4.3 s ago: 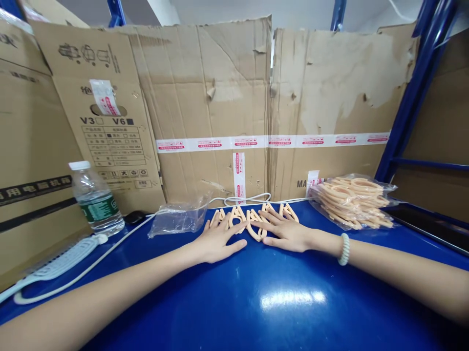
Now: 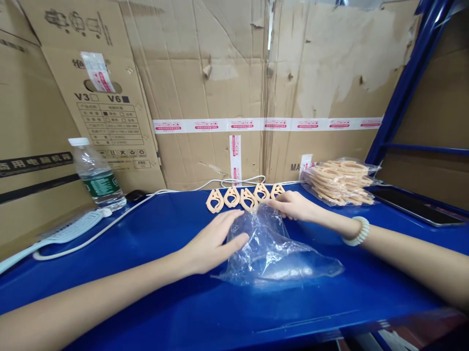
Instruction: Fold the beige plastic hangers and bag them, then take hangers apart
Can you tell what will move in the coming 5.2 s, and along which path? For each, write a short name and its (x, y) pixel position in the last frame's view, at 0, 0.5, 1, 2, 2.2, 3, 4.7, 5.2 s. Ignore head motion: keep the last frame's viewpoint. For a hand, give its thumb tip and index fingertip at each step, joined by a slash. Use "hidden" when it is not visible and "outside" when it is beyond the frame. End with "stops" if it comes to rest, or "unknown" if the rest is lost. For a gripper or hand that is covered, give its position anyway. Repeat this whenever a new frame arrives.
beige folding hanger: (278, 192) (278, 192) (278, 192) (278, 192) (278, 192) (277, 194) (305, 203) (293, 211)
clear plastic bag: (271, 249) (282, 257) (257, 236) (258, 236) (259, 240) (284, 266) stops
left hand: (245, 235)/(246, 214) (233, 214)/(234, 212) (224, 205)/(217, 204) (220, 203)/(214, 197) (221, 205)/(213, 194) (222, 211)/(225, 197) (249, 303)/(276, 266) (255, 307)/(275, 252)
right hand: (266, 200)/(280, 212) (266, 190)/(272, 197) (261, 210)/(268, 212) (264, 205)/(271, 213) (265, 209)/(267, 212) (271, 189)/(268, 186) (325, 198)/(310, 199) unknown

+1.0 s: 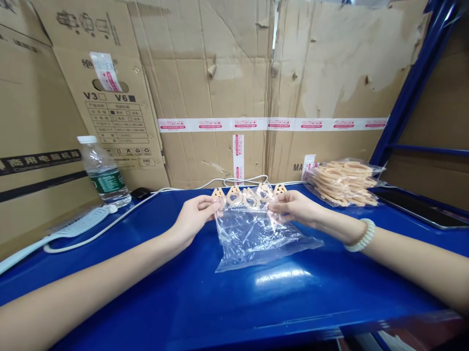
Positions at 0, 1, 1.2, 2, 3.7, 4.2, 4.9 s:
beige folding hanger: (280, 192) (280, 192) (280, 192) (280, 194) (308, 204) (295, 210) (275, 222)
clear plastic bag: (260, 234) (261, 234) (262, 238) (287, 263) stops
left hand: (227, 204)/(221, 203) (224, 202)/(217, 196) (224, 204)/(217, 192) (226, 210)/(229, 196) (252, 299)/(278, 264) (257, 303)/(277, 251) (258, 304)/(278, 252)
right hand: (264, 209)/(271, 211) (267, 204)/(274, 212) (268, 208)/(270, 211) (274, 188)/(271, 186) (328, 199)/(313, 200) unknown

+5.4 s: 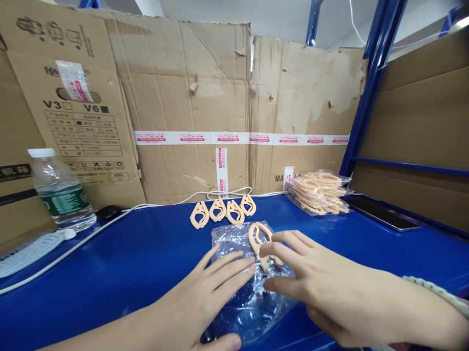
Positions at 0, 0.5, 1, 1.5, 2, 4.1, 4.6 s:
beige folding hanger: (248, 205) (248, 205) (266, 209) (277, 210) hidden (223, 249) (223, 249)
beige folding hanger: (234, 213) (234, 213) (234, 213) (234, 213) (234, 213) hidden (249, 250)
left hand: (234, 342)/(259, 273) (234, 335)/(259, 288) (234, 316)/(257, 289) (235, 314)/(258, 289) (232, 303)/(257, 275) (221, 287)/(243, 262) (222, 287)/(244, 263)
right hand: (310, 298)/(286, 297) (268, 207)/(251, 207) (280, 212)/(270, 210) (291, 209)/(286, 212) unknown

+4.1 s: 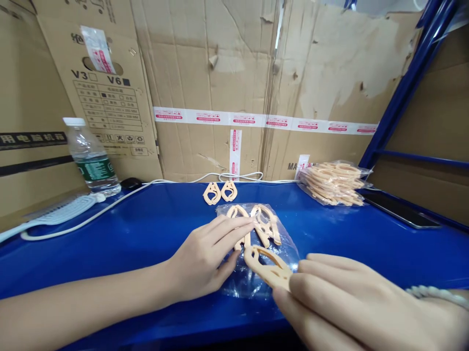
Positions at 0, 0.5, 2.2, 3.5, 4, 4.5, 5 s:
beige folding hanger: (229, 191) (229, 191) (289, 258) (233, 217) stops
beige folding hanger: (212, 193) (212, 193) (212, 193) (217, 198) (235, 191) (245, 203) (257, 216)
left hand: (235, 248)/(257, 228) (236, 248)/(257, 230) (231, 240)/(252, 225) (231, 246)/(252, 231) (229, 246)/(250, 231) (228, 241)/(249, 223) (230, 240)/(250, 233)

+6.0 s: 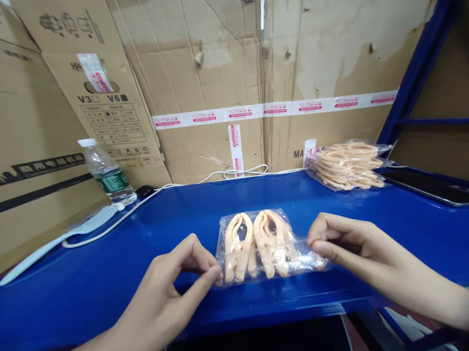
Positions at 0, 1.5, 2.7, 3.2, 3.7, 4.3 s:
clear plastic bag: (262, 248) (311, 192) (342, 138) (350, 141) stops
left hand: (217, 267)/(210, 279) (260, 198)/(264, 209) (317, 143)/(309, 141) (307, 143)/(301, 140) (225, 205)/(230, 208) (236, 254)/(229, 263)
right hand: (312, 244)/(316, 252) (356, 171)/(353, 185) unknown

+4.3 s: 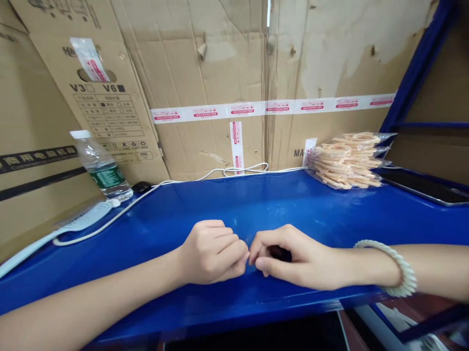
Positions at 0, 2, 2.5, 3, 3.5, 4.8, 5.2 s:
clear plastic bag: (350, 143) (350, 143) (350, 143) (355, 146) (314, 133) (250, 224) (249, 203)
left hand: (245, 249)/(237, 259) (260, 279)/(258, 279) (313, 181)/(313, 181) (339, 134)/(337, 140) (315, 123)/(315, 128) (222, 211)/(217, 221) (236, 164)/(231, 169)
right hand: (258, 265)/(254, 268) (267, 275)/(265, 262) (348, 121)/(352, 124) unknown

